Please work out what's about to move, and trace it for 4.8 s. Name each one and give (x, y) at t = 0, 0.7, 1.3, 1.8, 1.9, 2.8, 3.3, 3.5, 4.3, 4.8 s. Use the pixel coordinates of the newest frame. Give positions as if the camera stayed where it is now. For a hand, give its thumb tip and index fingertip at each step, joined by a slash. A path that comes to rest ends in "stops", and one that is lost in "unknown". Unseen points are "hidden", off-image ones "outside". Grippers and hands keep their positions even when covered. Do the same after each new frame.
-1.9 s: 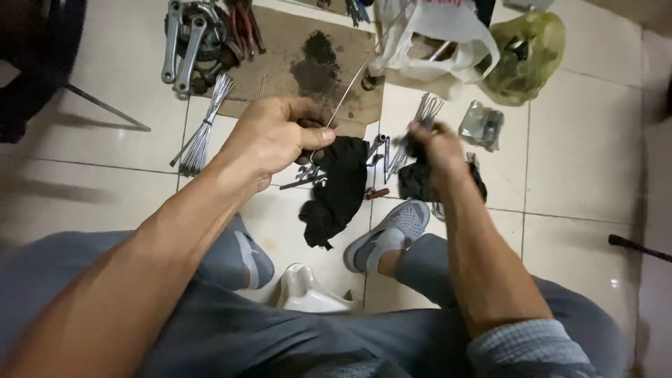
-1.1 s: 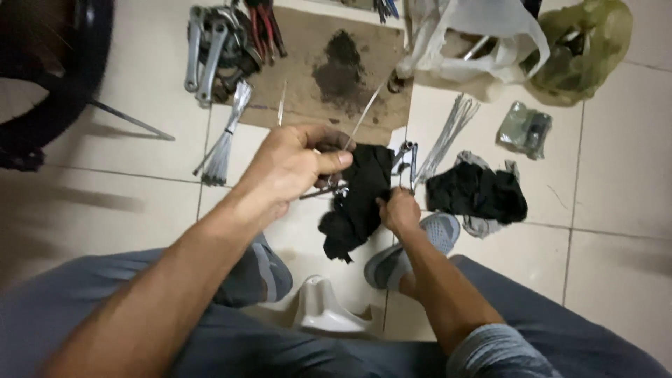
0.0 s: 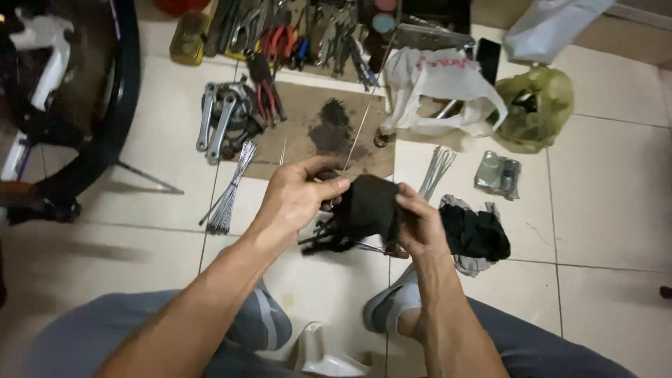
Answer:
thin metal bicycle spoke: (349, 158) (445, 138) (421, 188) (432, 179) (423, 181) (403, 181) (423, 167) (419, 175) (415, 178) (411, 136)
long black rag: (363, 212) (412, 213) (430, 201) (449, 207) (460, 206) (424, 211) (455, 161) (459, 206) (438, 212) (379, 286)
left hand: (350, 179)/(345, 163) (370, 215)/(381, 199) (382, 228)/(385, 211) (380, 233)/(391, 217) (375, 225)/(385, 210) (371, 223)/(378, 212) (370, 222)/(383, 214) (367, 223)/(381, 216) (373, 219)/(386, 210) (409, 177)/(404, 145)
right hand: (397, 198)/(394, 190) (411, 157)/(424, 138) (428, 147)/(433, 143) (488, 109)/(481, 110) (480, 125)/(469, 120) (409, 159)/(414, 146) (510, 89)/(518, 91) (447, 138)/(454, 130) (435, 140)/(448, 135) (374, 199)/(385, 183)

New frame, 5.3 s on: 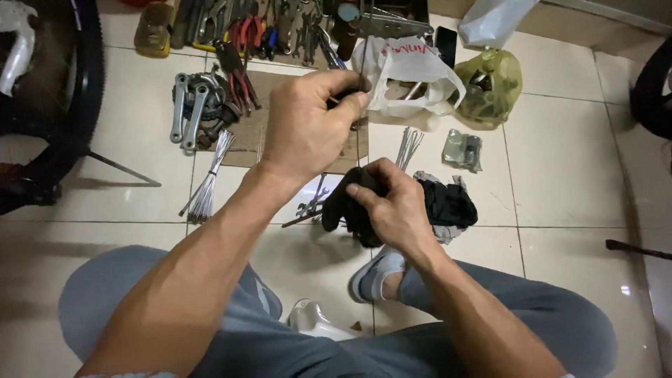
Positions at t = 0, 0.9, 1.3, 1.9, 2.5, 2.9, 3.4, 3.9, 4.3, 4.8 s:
thin metal bicycle spoke: (361, 110) (407, 107) (413, 128) (410, 143) (372, 126) (392, 121) (417, 148) (419, 166) (411, 162) (405, 160)
long black rag: (352, 205) (365, 188) (384, 172) (425, 141) (345, 203) (342, 250) stops
left hand: (366, 94)/(370, 76) (358, 128)/(355, 129) (367, 175)/(372, 164) (347, 186)/(355, 183) (352, 143)/(360, 132) (356, 147)/(366, 143) (388, 155)/(382, 166) (405, 162)/(387, 176) (400, 162)/(385, 172) (395, 161)/(385, 172)
right hand: (351, 188)/(363, 183) (370, 141)/(381, 130) (393, 130)/(404, 128) (465, 84)/(465, 86) (370, 161)/(378, 154) (443, 137)/(485, 124) (483, 130)/(495, 126) (449, 154)/(471, 151) (445, 154)/(470, 158) (435, 156)/(463, 164)

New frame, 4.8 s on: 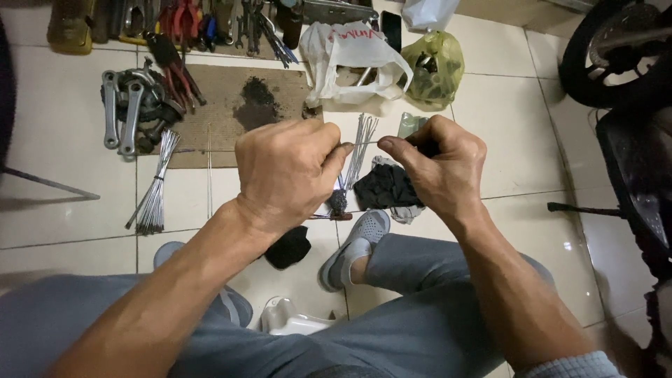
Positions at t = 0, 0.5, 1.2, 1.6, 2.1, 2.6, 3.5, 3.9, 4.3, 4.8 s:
thin metal bicycle spoke: (355, 144) (318, 146) (314, 165) (293, 167) (282, 171) (278, 153) (331, 145) (322, 120) (311, 116) (315, 111)
left hand: (343, 146)/(335, 157) (336, 146)/(334, 145) (360, 162)/(348, 168) (365, 172)/(348, 177) (361, 187)/(342, 200) (357, 165)/(337, 177) (326, 123)/(325, 104) (312, 98)/(318, 77) (286, 66)/(274, 35) (275, 49)/(279, 46)
right hand: (384, 137)/(412, 143) (406, 150)/(401, 141) (390, 155)/(390, 153) (383, 173)/(390, 178) (373, 191)/(387, 201) (369, 180)/(368, 182) (360, 186)/(351, 188) (342, 175)/(343, 171) (334, 155)/(334, 161) (334, 144)/(333, 146)

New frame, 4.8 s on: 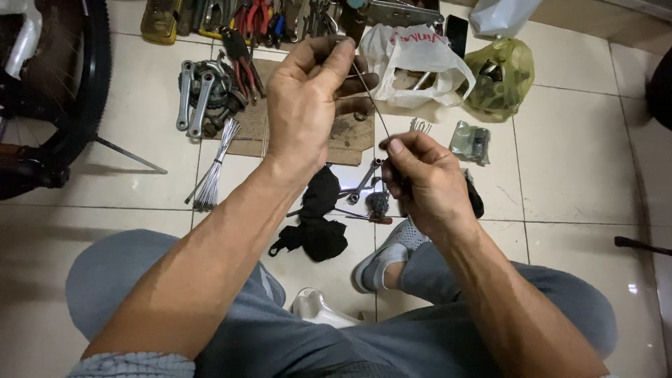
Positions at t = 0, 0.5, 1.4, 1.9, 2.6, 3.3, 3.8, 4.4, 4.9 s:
thin metal bicycle spoke: (376, 111) (381, 111) (418, 155) (429, 159) (442, 158) (427, 160) (424, 157) (418, 159) (414, 162)
left hand: (347, 49)/(350, 45) (355, 43)/(362, 38) (371, 168)/(376, 166) (346, 152)/(372, 170) (380, 167)/(374, 166) (380, 163)/(372, 173) (383, 166)/(391, 157) (380, 166)/(391, 160) (368, 164)/(390, 160)
right hand: (389, 146)/(388, 148) (393, 154)/(394, 144) (391, 165)/(403, 165) (395, 170)/(415, 169) (398, 169)/(422, 172) (398, 161)/(417, 163) (415, 160)/(443, 163) (412, 158)/(433, 164) (400, 162)/(437, 172)

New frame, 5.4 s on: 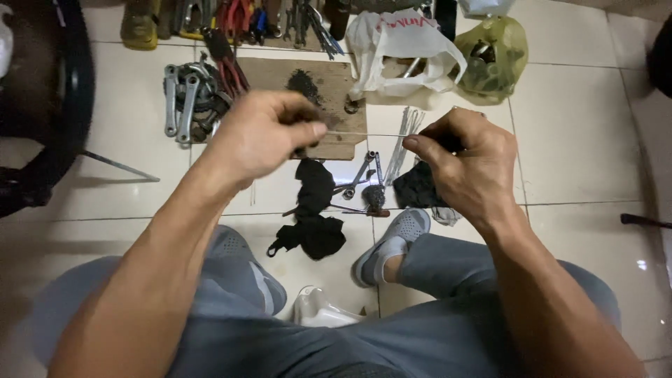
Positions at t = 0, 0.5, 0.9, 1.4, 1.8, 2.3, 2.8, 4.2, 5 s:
thin metal bicycle spoke: (397, 135) (349, 135) (327, 126) (329, 121) (335, 130) (331, 117) (335, 119) (335, 123) (340, 112)
left hand: (320, 129)/(325, 119) (302, 61)/(305, 46) (291, 55)/(288, 54) (288, 51)/(290, 53) (299, 58)/(303, 63) (309, 55)/(313, 58) (282, 40)/(290, 32) (310, 58)/(314, 59) (295, 35)/(296, 28)
right hand: (407, 133)/(423, 132) (366, 157)/(371, 167) (340, 154)/(334, 133) (346, 149)/(338, 130) (348, 153)/(339, 139) (338, 128)/(365, 162) (356, 150)/(341, 145) (341, 132)/(358, 158) (353, 133)/(367, 156)

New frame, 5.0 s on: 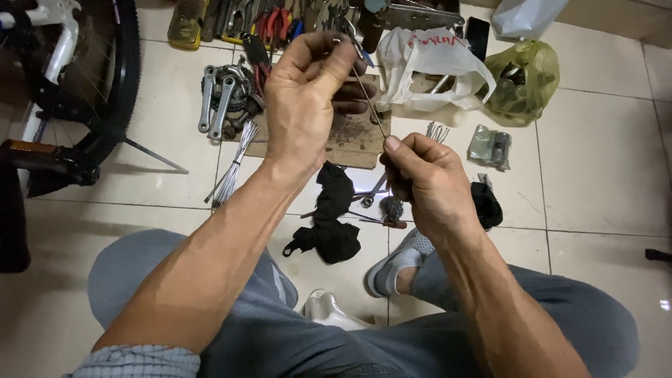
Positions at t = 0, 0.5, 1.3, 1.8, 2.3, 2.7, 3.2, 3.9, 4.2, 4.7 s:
thin metal bicycle spoke: (379, 122) (374, 128) (373, 125) (375, 125) (372, 131) (375, 128) (371, 112) (361, 122) (361, 129) (364, 129)
left hand: (347, 48)/(348, 41) (366, 60)/(367, 55) (332, 36)/(327, 42) (335, 45)/(332, 49) (346, 64)/(344, 72) (318, 44)/(317, 50) (359, 72)/(361, 61) (326, 50)/(342, 55) (325, 59)/(338, 62) (316, 45)/(328, 48)
right hand: (388, 142)/(399, 166) (376, 142)/(392, 165) (385, 149)/(389, 148) (381, 142)/(382, 151) (375, 137)/(399, 166) (394, 155)/(390, 155) (392, 158)/(384, 149) (374, 149)/(388, 172) (370, 147)/(383, 173) (376, 168)/(376, 166)

